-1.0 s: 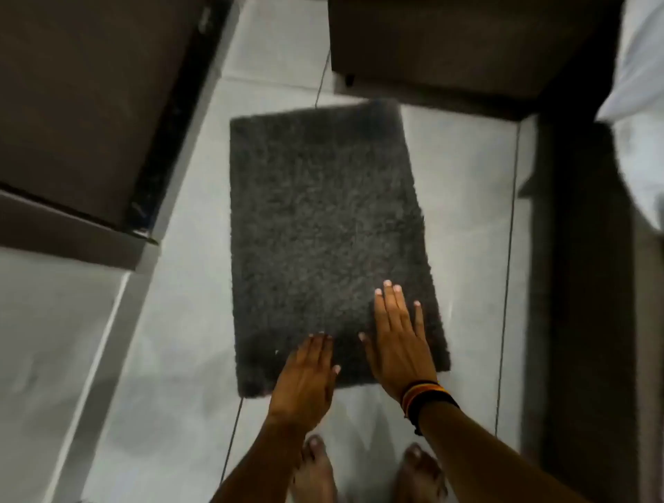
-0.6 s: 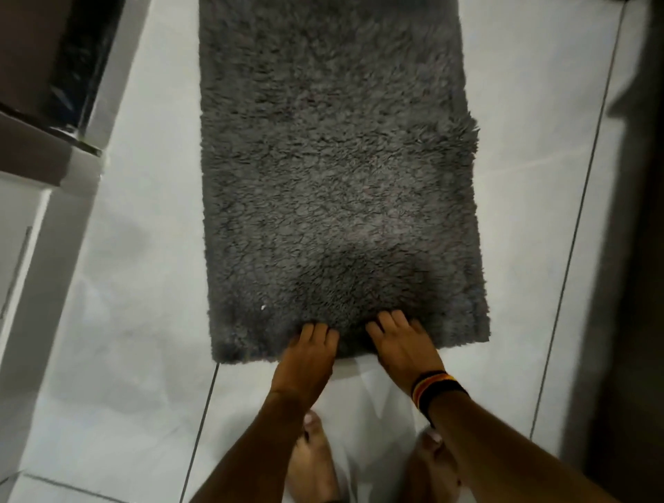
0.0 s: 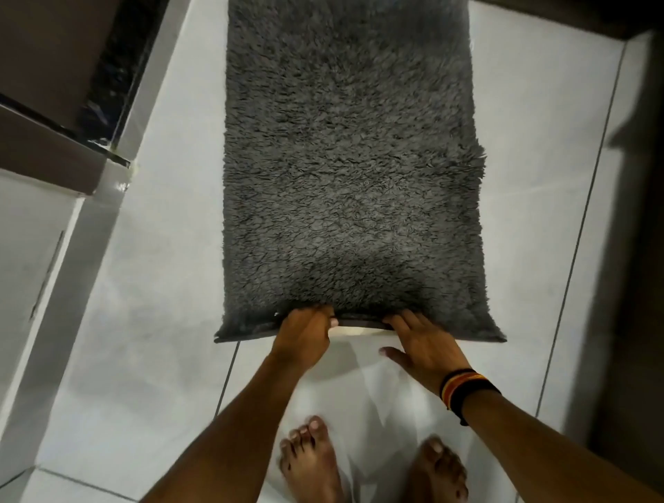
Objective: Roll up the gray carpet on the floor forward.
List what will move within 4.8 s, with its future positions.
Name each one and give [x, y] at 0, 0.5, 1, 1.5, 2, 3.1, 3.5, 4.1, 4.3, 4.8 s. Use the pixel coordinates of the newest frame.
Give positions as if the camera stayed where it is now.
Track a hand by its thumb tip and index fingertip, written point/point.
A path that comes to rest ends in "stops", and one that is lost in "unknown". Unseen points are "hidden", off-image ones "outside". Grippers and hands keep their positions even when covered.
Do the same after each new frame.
gray shaggy carpet: [353, 166] [349, 173] [347, 166] [344, 146] [346, 128] [345, 70] [344, 40] [347, 3] outside [355, 4]
left hand: [331, 316]/[327, 317] [323, 313]/[314, 317] [328, 310]/[323, 302] [332, 318]/[324, 275] [328, 235]/[325, 204] [329, 186]/[323, 144] [331, 130]/[319, 99] [339, 43]/[325, 11] [367, 22]/outside outside
right hand: [385, 342]/[387, 324] [386, 348]/[378, 321] [387, 331]/[382, 300] [371, 313]/[381, 265] [360, 291]/[377, 239] [364, 180]/[382, 138] [363, 122]/[377, 83] [387, 93]/[395, 30] [381, 38]/outside outside/[484, 30]

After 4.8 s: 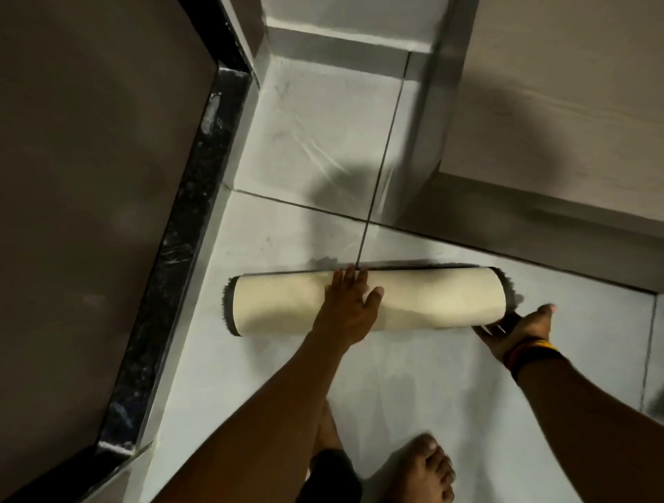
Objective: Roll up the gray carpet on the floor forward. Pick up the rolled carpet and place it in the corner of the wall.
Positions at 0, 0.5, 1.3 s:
gray shaggy carpet: [368, 301] [337, 298] outside
left hand: [378, 290]/[363, 267] [327, 273]/[315, 260] unknown
right hand: [549, 304]/[503, 305] [528, 262]/[467, 275] unknown

